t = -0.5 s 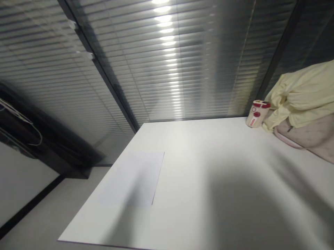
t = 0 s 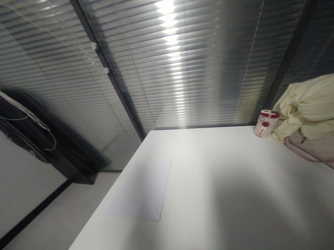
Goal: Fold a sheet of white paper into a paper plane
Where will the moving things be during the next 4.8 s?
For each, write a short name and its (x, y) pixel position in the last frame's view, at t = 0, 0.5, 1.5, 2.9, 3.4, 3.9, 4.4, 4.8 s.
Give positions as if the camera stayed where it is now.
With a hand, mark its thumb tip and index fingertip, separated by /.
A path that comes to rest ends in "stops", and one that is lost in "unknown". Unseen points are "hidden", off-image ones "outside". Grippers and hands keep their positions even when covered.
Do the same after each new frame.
white sheet of paper: (142, 187) (142, 187) (142, 187) (142, 191) (146, 188) (181, 179) (225, 183) (229, 173)

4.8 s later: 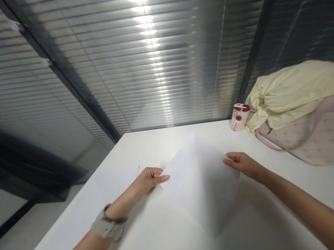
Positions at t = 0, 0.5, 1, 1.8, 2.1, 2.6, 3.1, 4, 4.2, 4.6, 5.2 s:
white sheet of paper: (203, 179) (203, 152) (200, 187) (204, 186) (207, 191) (209, 194) (210, 195) (211, 196) (211, 196) (209, 191) (209, 193)
left hand: (172, 177)/(155, 184) (163, 163)/(164, 173) (171, 195)/(166, 205) (201, 212)/(209, 190) (202, 222)/(212, 196) (205, 225)/(213, 198) (201, 213)/(213, 198) (207, 233)/(214, 196) (208, 237)/(213, 196) (203, 230)/(213, 195) (199, 224)/(212, 194)
right hand: (223, 161)/(222, 165) (234, 155)/(236, 163) (227, 183)/(232, 190) (215, 179)/(217, 178) (201, 166)/(205, 171) (207, 168)/(206, 172) (207, 168)/(207, 171) (207, 167)/(208, 171) (207, 166)/(207, 170) (220, 212)/(207, 206) (219, 228)/(210, 212)

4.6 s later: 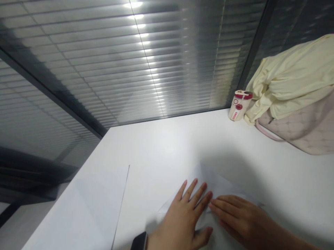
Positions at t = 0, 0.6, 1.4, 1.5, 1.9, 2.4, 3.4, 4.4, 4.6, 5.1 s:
white sheet of paper: (209, 189) (209, 191) (209, 190) (209, 190) (209, 190) (208, 190) (208, 192) (197, 201) stops
left hand: (204, 232)/(213, 195) (199, 227)/(213, 194) (201, 223)/(218, 199) (202, 222)/(219, 200) (204, 218)/(221, 206) unknown
right hand: (223, 215)/(208, 209) (222, 233)/(211, 214) (233, 230)/(220, 211) (237, 230)/(223, 210) (251, 228)/(238, 205) (267, 226)/(255, 203) (226, 200)/(211, 179) (206, 189)/(195, 174) stops

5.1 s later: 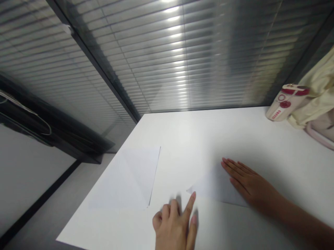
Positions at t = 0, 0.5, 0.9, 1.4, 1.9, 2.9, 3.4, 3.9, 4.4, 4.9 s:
white sheet of paper: (220, 186) (221, 186) (221, 187) (220, 187) (222, 189) (239, 198) (238, 196) stops
left hand: (187, 215)/(195, 193) (181, 214)/(187, 192) (180, 216)/(184, 195) (209, 222)/(209, 193) (191, 196)/(193, 176) (196, 181)/(190, 198) (190, 176)/(189, 185) (191, 178)/(189, 193) (187, 178)/(190, 188) (182, 180)/(184, 187)
right hand: (231, 180)/(221, 164) (231, 180)/(221, 164) (231, 180)/(222, 164) (231, 180)/(221, 164) (229, 179)/(226, 157) (241, 170)/(242, 169) (241, 170)/(243, 170) (241, 170)/(242, 169) (241, 169)/(244, 170) (245, 166)/(243, 166)

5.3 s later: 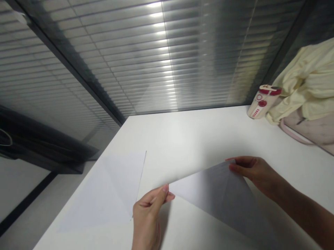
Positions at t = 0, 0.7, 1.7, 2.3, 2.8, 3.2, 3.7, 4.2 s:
white sheet of paper: (223, 194) (224, 195) (224, 195) (226, 196) (229, 192) (223, 187) (207, 184) (205, 196)
left hand: (169, 188)/(169, 193) (168, 188)/(169, 195) (167, 192)/(177, 204) (179, 196)/(181, 207) (193, 195)/(189, 206) (195, 192)/(190, 205) (178, 201)/(171, 204) (204, 169)/(189, 178)
right hand: (229, 166)/(225, 163) (229, 163)/(224, 162) (224, 161)/(221, 162) (228, 160)/(224, 159) (229, 157)/(225, 156) (224, 154)/(221, 154) (208, 153)/(205, 154) (199, 162)/(196, 165)

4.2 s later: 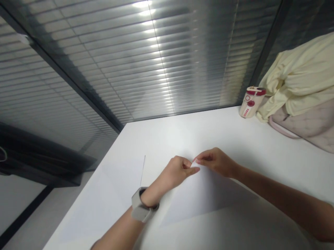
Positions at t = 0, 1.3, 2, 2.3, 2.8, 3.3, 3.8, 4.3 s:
white sheet of paper: (202, 193) (195, 183) (194, 184) (198, 192) stops
left hand: (200, 168)/(187, 177) (183, 166)/(176, 179) (181, 166)/(170, 180) (190, 169)/(177, 181) (193, 170)/(185, 179) (210, 235)/(212, 205) outside/(213, 214) outside/(212, 215)
right hand: (196, 162)/(193, 165) (235, 162)/(235, 162) (232, 160)/(234, 167) (231, 178)/(223, 168) (220, 229)/(202, 201) (221, 230)/(203, 202) (229, 246)/(209, 211) (230, 231)/(213, 207)

